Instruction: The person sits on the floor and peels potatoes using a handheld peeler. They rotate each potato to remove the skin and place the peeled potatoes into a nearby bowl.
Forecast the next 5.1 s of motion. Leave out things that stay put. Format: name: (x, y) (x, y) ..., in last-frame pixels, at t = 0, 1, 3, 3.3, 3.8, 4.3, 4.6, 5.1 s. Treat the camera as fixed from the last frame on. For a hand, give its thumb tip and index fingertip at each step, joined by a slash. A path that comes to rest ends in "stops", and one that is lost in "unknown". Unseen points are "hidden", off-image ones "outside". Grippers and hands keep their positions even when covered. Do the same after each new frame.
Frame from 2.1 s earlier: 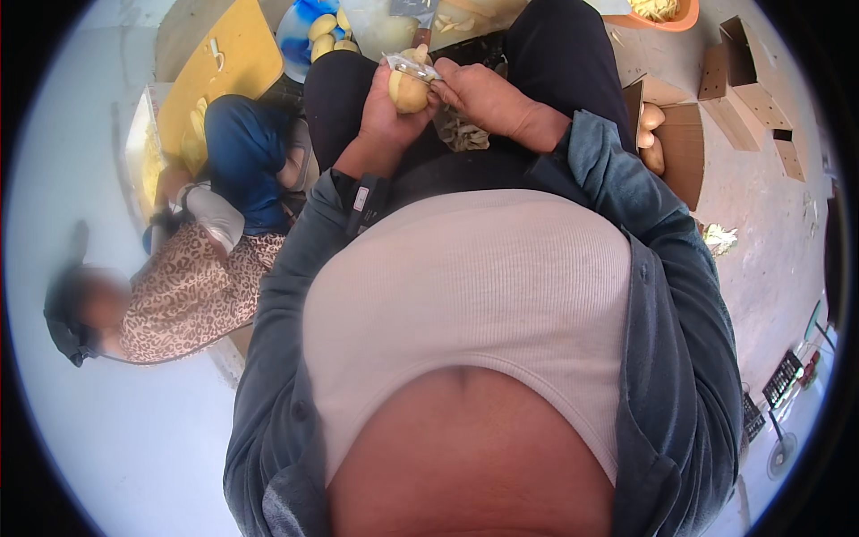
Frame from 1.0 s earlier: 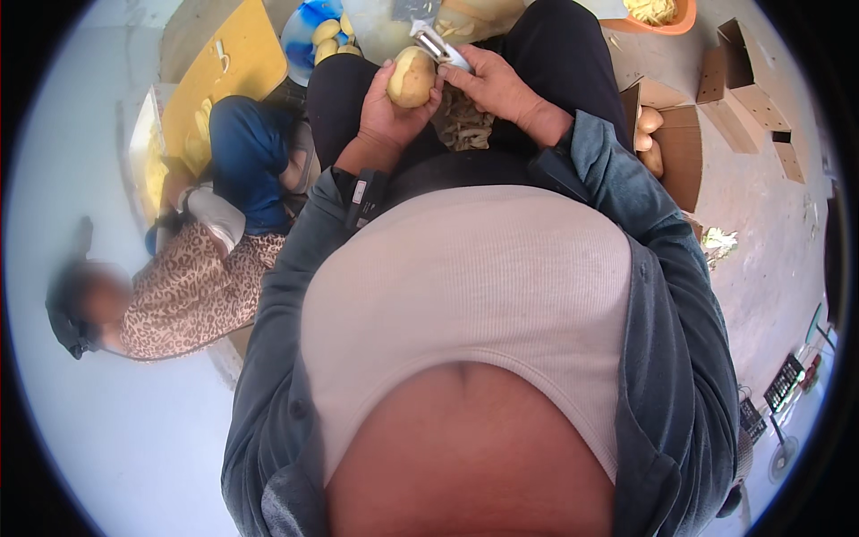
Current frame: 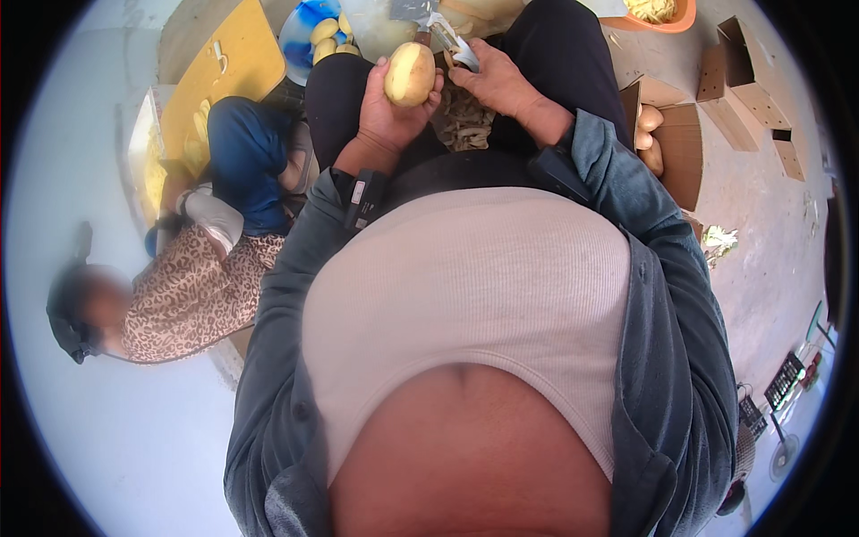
handheld metal peeler: (454, 42) (434, 46) stops
right hand: (450, 71)/(461, 59) (447, 63)/(453, 63) (444, 69)/(452, 68) stops

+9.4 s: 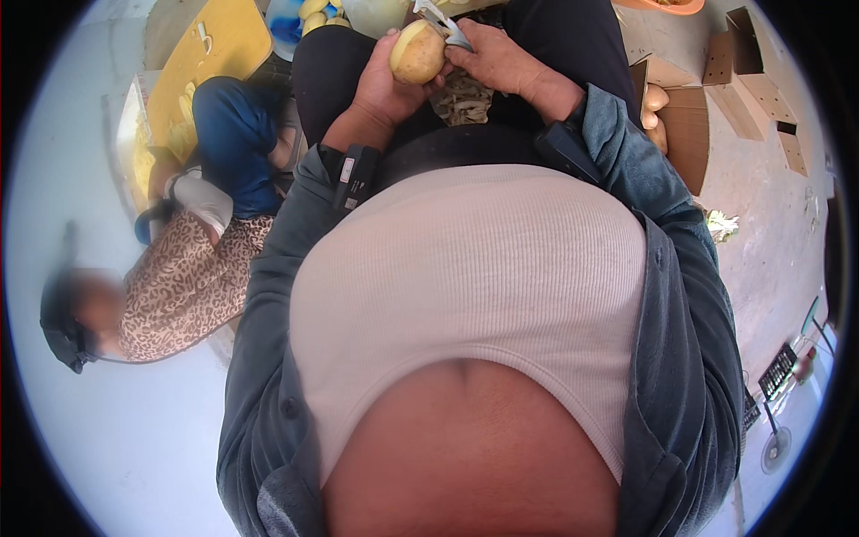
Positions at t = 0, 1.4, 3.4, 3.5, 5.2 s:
partly peeled potato: (417, 52) (425, 53) (398, 52) stops
handheld metal peeler: (443, 21) (451, 25) (432, 26) (431, 26) (426, 30)
left hand: (393, 31)/(432, 34) (401, 32)/(441, 34) (374, 30)/(414, 30) (373, 31)/(413, 30) (367, 33)/(408, 32)
right hand: (446, 51)/(457, 38) (453, 54)/(463, 39) (424, 51)/(436, 36) (424, 51)/(436, 37) (417, 51)/(422, 34)

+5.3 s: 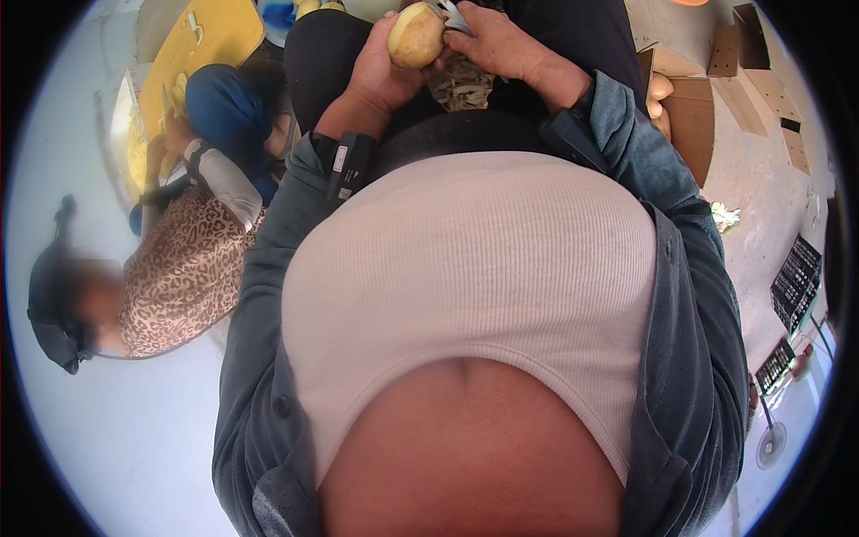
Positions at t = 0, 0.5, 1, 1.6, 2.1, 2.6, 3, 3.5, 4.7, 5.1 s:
right hand: (445, 33)/(449, 20) (447, 32)/(451, 21) (447, 32)/(454, 20) (446, 32)/(455, 20) (446, 33)/(454, 20) (453, 33)/(462, 19) stops

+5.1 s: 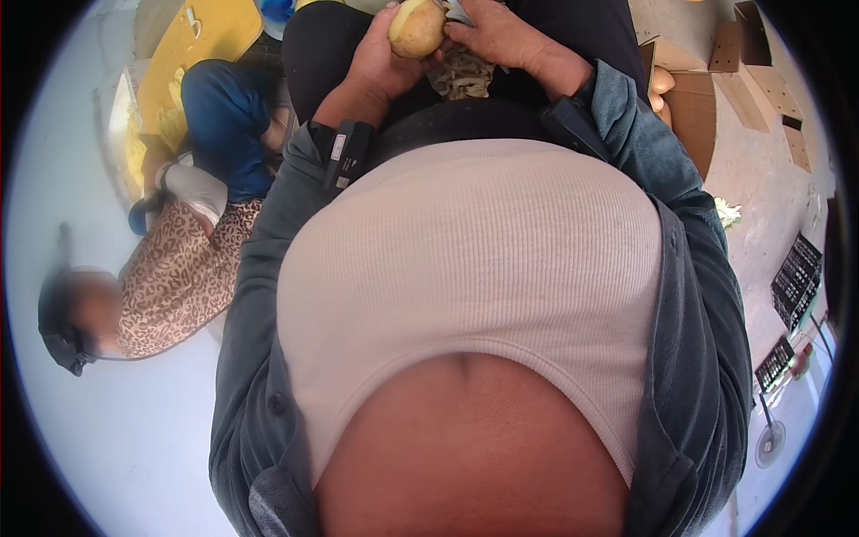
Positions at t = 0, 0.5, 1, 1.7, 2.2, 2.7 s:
partly peeled potato: (416, 27) (416, 28) (414, 27) (410, 26) (407, 26) (449, 37)
handheld metal peeler: (455, 11) (455, 11) (454, 11) (445, 11) (444, 8) (472, 12)
right hand: (445, 24)/(455, 12) (446, 24)/(456, 12) (442, 24)/(453, 11) (435, 22)/(446, 9) (435, 23)/(445, 11) (475, 42)/(484, 28)

